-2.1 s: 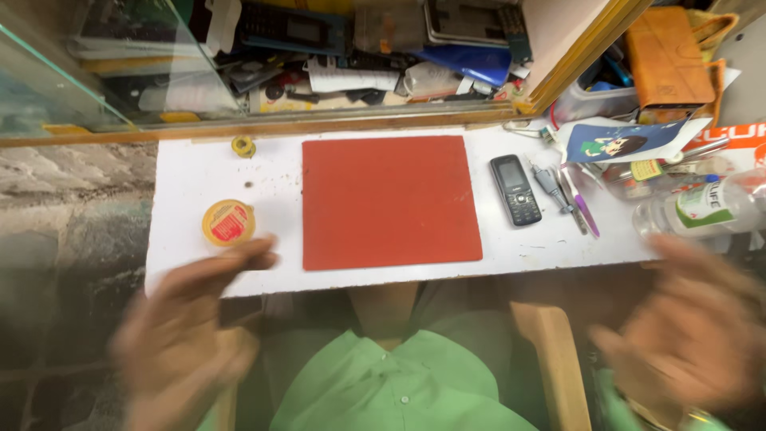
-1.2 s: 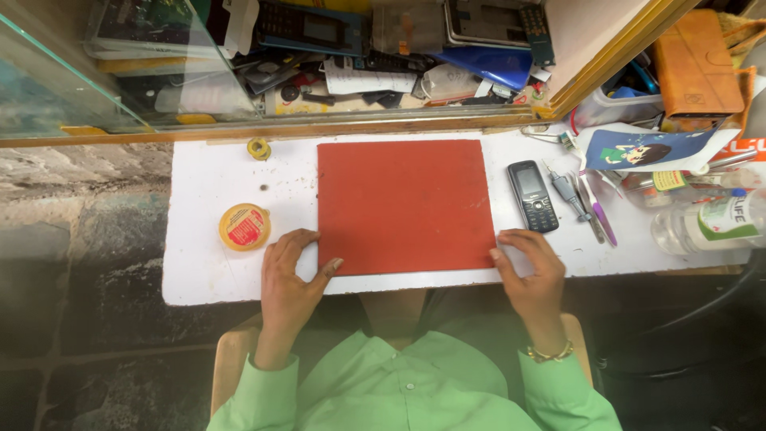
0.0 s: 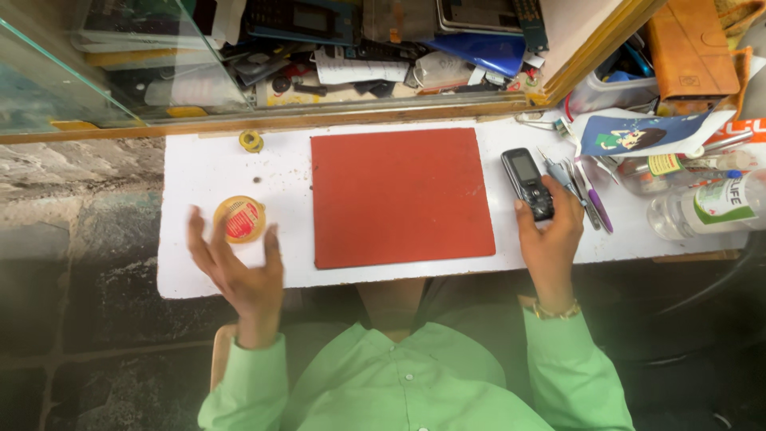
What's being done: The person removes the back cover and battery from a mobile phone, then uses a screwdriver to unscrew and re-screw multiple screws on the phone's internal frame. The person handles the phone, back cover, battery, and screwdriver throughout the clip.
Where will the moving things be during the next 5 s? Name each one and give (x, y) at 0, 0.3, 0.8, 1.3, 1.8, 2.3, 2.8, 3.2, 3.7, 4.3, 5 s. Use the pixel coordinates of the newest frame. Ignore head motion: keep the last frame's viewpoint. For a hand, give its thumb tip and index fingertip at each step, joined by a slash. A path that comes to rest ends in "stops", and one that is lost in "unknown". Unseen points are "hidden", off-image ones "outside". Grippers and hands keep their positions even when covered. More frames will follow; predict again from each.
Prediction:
keypad mobile phone: (527, 183) (456, 194) (405, 178) (402, 180) (404, 182) (399, 176) (422, 184) (418, 190) (431, 178) (447, 179) (449, 181)
dark phone back cover: hidden (457, 195) (409, 178) (406, 180) (406, 182) (400, 177) (421, 187) (426, 183) (431, 178) (447, 173) (445, 180)
left hand: (279, 227)/(229, 210) (383, 224)/(367, 181) (403, 173)/(388, 130) (405, 173)/(388, 135) (405, 172)/(388, 136) (383, 177)/(378, 135) (395, 178)/(395, 150) (393, 183)/(396, 154) (390, 176)/(397, 153) (408, 188)/(407, 169) (422, 210)/(427, 195)
right hand: (517, 205)/(542, 181) (503, 206)/(469, 198) (431, 204)/(428, 187) (421, 218)/(417, 192) (420, 221)/(415, 188) (401, 223)/(425, 178) (439, 208)/(452, 191) (439, 208)/(449, 196) (458, 190)/(449, 173) (483, 183)/(467, 158) (462, 163)/(464, 131)

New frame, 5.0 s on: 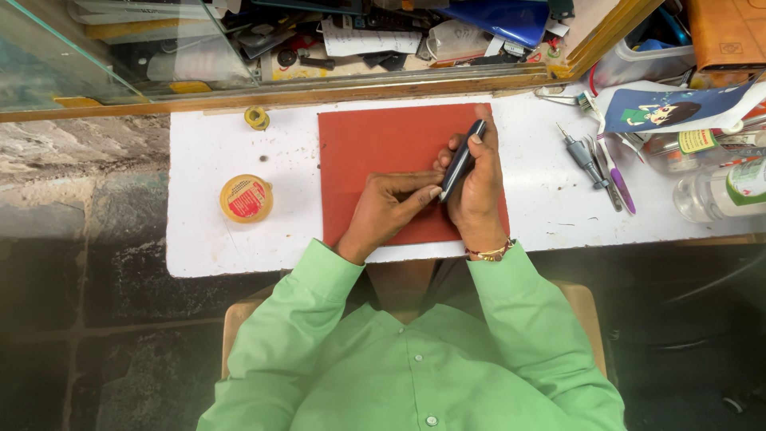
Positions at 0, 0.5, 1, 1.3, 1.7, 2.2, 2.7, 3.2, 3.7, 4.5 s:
keypad mobile phone: (462, 160) (456, 163) (453, 165) (467, 166) (423, 156) (420, 152) (395, 157) (398, 158) (398, 159) (384, 154)
dark phone back cover: (458, 159) (453, 162) (451, 164) (463, 164) (424, 151) (420, 152) (395, 157) (398, 158) (398, 159) (384, 154)
left hand: (433, 190)/(439, 175) (433, 196)/(435, 180) (426, 194)/(427, 184) (426, 192)/(434, 174) (416, 174)/(397, 135) (411, 164)/(400, 139) (404, 169)/(394, 153) (405, 165)/(398, 153) (401, 161)/(396, 153) (397, 174)/(386, 140)
right hand: (476, 141)/(478, 107) (468, 143)/(478, 106) (457, 149)/(470, 110) (490, 146)/(479, 117) (458, 154)/(447, 134) (441, 158)/(462, 128) (609, 143)/(627, 132) outside outside outside

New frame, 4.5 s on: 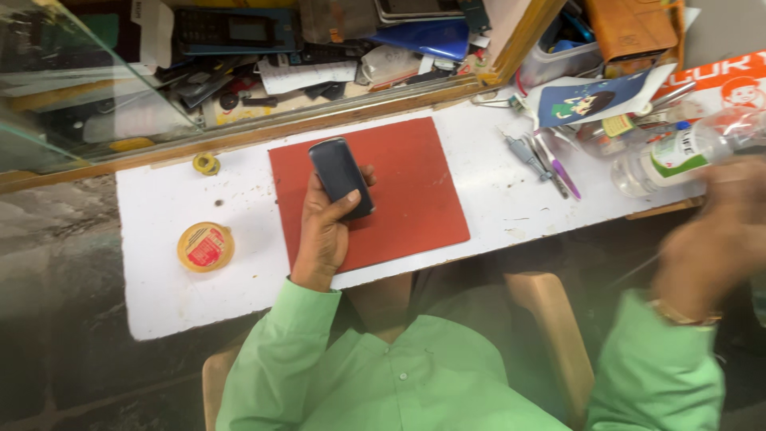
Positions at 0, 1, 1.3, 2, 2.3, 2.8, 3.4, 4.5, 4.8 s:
keypad mobile phone: (341, 178) (345, 190) (341, 196) (346, 199) (343, 199) (343, 199) (349, 201) (355, 192) (350, 189)
dark phone back cover: (341, 178) (345, 191) (340, 199) (345, 202) (342, 201) (342, 201) (348, 203) (352, 194) (347, 190)
left hand: (357, 196)/(341, 165) (314, 178)/(322, 168) (327, 176)/(310, 173) (325, 179)/(314, 178) (326, 179)/(316, 178) (328, 179)/(316, 178) (338, 182)/(320, 176) (366, 213)/(319, 153) (363, 211)/(322, 155)
right hand: (690, 167)/(708, 165) (403, 212)/(401, 203) (393, 223)/(392, 214) (395, 211)/(392, 205) (384, 209)/(382, 202) (381, 210)/(380, 206) (389, 211)/(385, 206) (388, 215)/(386, 216) (387, 218)/(385, 215)

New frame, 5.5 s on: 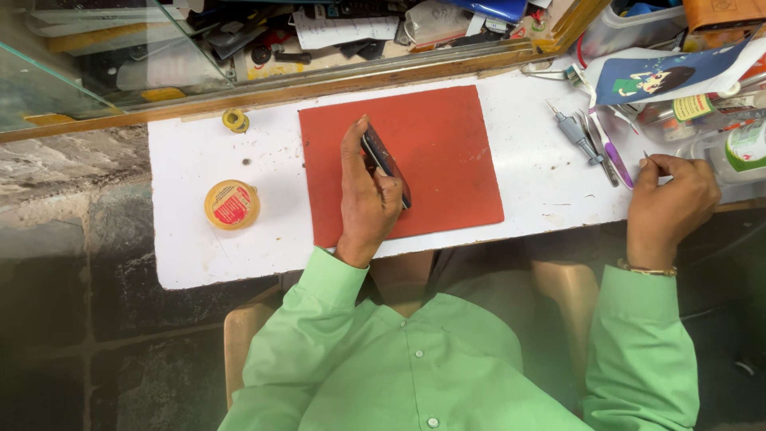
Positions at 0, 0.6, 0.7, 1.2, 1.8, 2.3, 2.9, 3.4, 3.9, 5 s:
keypad mobile phone: (384, 164) (382, 165) (376, 165) (388, 165) (423, 145) (428, 141) (427, 144) (425, 148) (426, 146) (414, 148)
dark phone back cover: hidden hidden hidden (382, 167) (397, 176) (215, 130) (188, 161) stops
black phone battery: hidden hidden hidden hidden (422, 139) (428, 135) (427, 138) (424, 143) (424, 143) (406, 151)
round yellow tin with red label: (232, 205) (232, 205) (232, 205) (232, 205) (232, 205) (232, 205) (232, 205) (232, 205) (225, 198) (213, 203)
left hand: (377, 180)/(361, 124) (371, 172)/(360, 134) (366, 167)/(356, 136) (366, 157)/(361, 131) (357, 163)/(361, 147) (202, 158)/(183, 162) (198, 197)/(199, 188) (212, 192)/(204, 177) (253, 201)/(239, 185) (382, 160)/(367, 138)
right hand: (649, 170)/(653, 158) (397, 214)/(395, 158) (387, 209)/(385, 155) (407, 194)/(398, 154) (448, 151)/(424, 131) (454, 148)/(430, 127) (451, 150)/(429, 128) (451, 153)/(431, 125) (438, 167)/(436, 123) (447, 165)/(447, 123)

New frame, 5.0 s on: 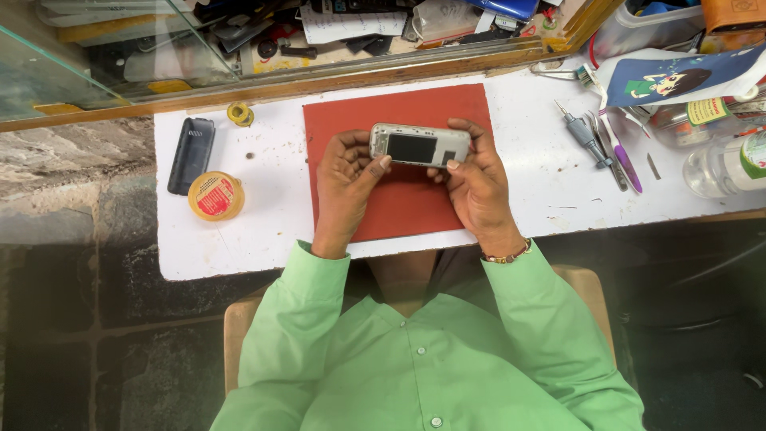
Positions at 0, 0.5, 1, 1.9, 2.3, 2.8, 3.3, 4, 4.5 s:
keypad mobile phone: (419, 146) (420, 167) (422, 158) (420, 165) (416, 160) (417, 134) (413, 119) (408, 156) (376, 173)
black phone battery: (410, 148) (417, 172) (417, 167) (415, 178) (411, 187) (300, 132) (282, 134) stops
left hand: (386, 157)/(372, 134) (427, 186)/(427, 151) (427, 173)/(431, 141) (397, 143)/(426, 152) (389, 141)/(422, 149) (393, 141)/(411, 128) (401, 135)/(415, 128) (384, 132)/(411, 118) (363, 176)/(344, 145)
right hand: (452, 164)/(453, 121) (446, 153)/(449, 126) (438, 163)/(430, 154) (438, 156)/(428, 159) (441, 179)/(430, 182) (296, 123)/(296, 102) (266, 104)/(259, 93) (569, 149)/(578, 138) (565, 155)/(579, 133)

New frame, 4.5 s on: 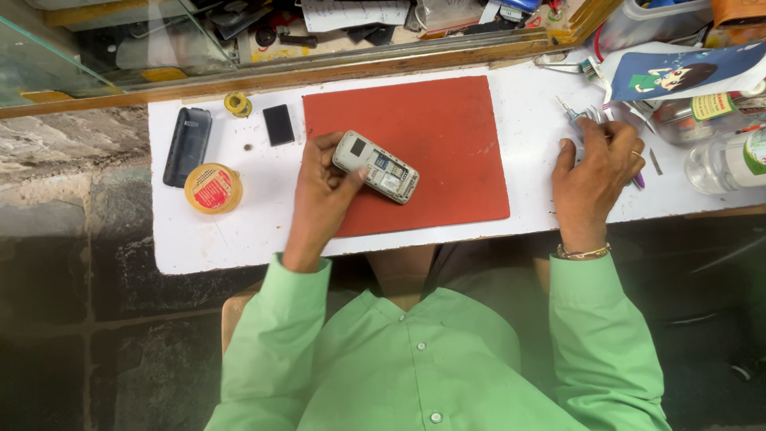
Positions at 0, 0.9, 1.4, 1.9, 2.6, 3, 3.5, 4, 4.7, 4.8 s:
keypad mobile phone: (376, 166) (410, 187) stops
gray precision screwdriver: (577, 122) (491, 188) (437, 202) (433, 202) (435, 199) (438, 201) (501, 192) (501, 194) (486, 199) (484, 198)
left hand: (363, 169)/(344, 137) (396, 212)/(372, 170) (399, 212)/(373, 167) (400, 213)/(374, 167) (401, 214)/(375, 167) (401, 213)/(375, 167) (401, 213)/(372, 167) (399, 209)/(406, 177) (398, 215)/(391, 157) (398, 215)/(387, 155)
right hand: (566, 150)/(581, 128) (491, 194)/(500, 178) (442, 209)/(443, 192) (441, 210)/(444, 193) (444, 205)/(447, 189) (446, 205)/(451, 190) (501, 196)/(516, 187) (506, 200)/(543, 169) (490, 206)/(515, 182) (489, 206)/(514, 183)

